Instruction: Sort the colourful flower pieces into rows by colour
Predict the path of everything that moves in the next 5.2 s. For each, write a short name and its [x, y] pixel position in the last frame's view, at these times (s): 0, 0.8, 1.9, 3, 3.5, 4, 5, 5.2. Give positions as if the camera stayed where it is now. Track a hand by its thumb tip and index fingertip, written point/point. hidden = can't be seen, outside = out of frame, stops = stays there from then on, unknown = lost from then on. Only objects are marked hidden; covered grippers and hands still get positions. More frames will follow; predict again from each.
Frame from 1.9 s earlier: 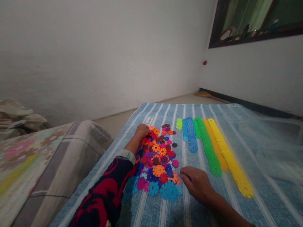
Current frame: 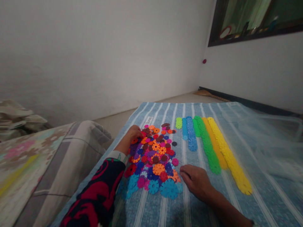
pink flower piece: hidden hidden [162, 124] [179, 126] stops
left hand: [142, 137]/[141, 135] [142, 137]/[140, 135] [161, 127]/[162, 126] [176, 126]/[178, 122] [177, 129]/[175, 126] [175, 130]/[175, 127] [152, 139]/[153, 141] [149, 142]/[150, 143]

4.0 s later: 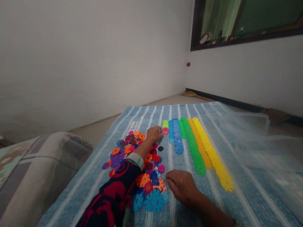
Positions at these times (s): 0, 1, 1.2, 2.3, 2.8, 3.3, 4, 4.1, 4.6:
left hand: [162, 135]/[162, 132] [138, 147]/[139, 149] [134, 151]/[135, 153] [135, 164]/[138, 163] [127, 169]/[129, 170] [131, 169]/[133, 169] stops

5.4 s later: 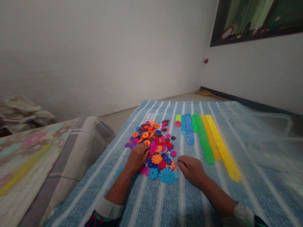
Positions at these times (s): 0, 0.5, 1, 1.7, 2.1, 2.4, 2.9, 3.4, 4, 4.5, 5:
pinkish-red flower piece: hidden hidden hidden hidden hidden hidden [134, 156] [133, 155] [139, 154] [142, 157] [147, 163]
left hand: [149, 151]/[151, 150] [154, 152]/[154, 153] [160, 155]/[158, 156] [171, 174]/[171, 164] [168, 169]/[170, 164] [162, 161]/[163, 159] [134, 160]/[135, 156] [136, 157]/[133, 160] [142, 153]/[142, 157] [146, 157]/[147, 159] [150, 160]/[151, 161]
right hand: [180, 163]/[178, 165] [180, 163]/[177, 165] [180, 163]/[178, 166] [180, 163]/[178, 165] [180, 163]/[178, 165] [180, 163]/[177, 165] [180, 163]/[177, 165] [174, 168]/[174, 171] [164, 166]/[164, 153] [161, 174]/[158, 161] [153, 184]/[149, 171]

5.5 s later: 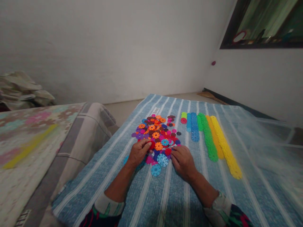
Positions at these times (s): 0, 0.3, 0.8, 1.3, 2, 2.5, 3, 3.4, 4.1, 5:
pinkish-red flower piece: [152, 145] [154, 145] [171, 127] [177, 123] [183, 120] stops
left hand: [151, 144]/[153, 146] [153, 145]/[155, 142] [168, 129]/[170, 129] unknown
right hand: [173, 155]/[169, 155] [174, 154]/[170, 154] [182, 146]/[179, 147] [180, 145]/[178, 147] [181, 145]/[178, 147] [181, 147]/[178, 149] stops

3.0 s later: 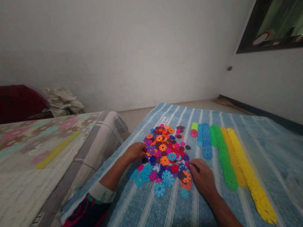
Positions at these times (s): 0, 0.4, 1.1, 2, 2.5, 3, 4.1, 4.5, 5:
left hand: [144, 154]/[144, 155] [147, 155]/[145, 153] [148, 146]/[147, 152] [157, 151]/[160, 151] [156, 151]/[159, 150] [163, 155]/[162, 153] [170, 161]/[169, 154] [160, 157]/[162, 152] [156, 148]/[160, 146]

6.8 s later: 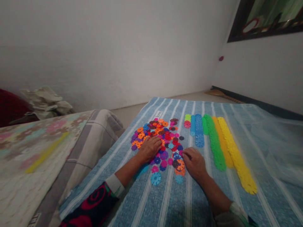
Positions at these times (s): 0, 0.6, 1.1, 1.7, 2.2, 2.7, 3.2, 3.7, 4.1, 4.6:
pile of mixed-colour flower pieces: [157, 146] [157, 146] [156, 142] [155, 142] [155, 142] [155, 141] [156, 140] [155, 142] stops
left hand: [161, 148]/[163, 145] [171, 173]/[174, 164] [174, 165]/[177, 161] [181, 162]/[182, 156] [164, 172]/[170, 167] [149, 177]/[154, 164] [152, 157]/[154, 146] [159, 165]/[161, 155] [160, 162]/[162, 155] [160, 160]/[162, 156]
right hand: [184, 154]/[181, 156] [184, 153]/[181, 153] [186, 152]/[182, 149] [188, 152]/[184, 149] [187, 153]/[183, 150] [186, 153]/[182, 151] [186, 154]/[182, 151] [185, 155]/[182, 153] [185, 155]/[182, 154] [184, 155]/[182, 156]

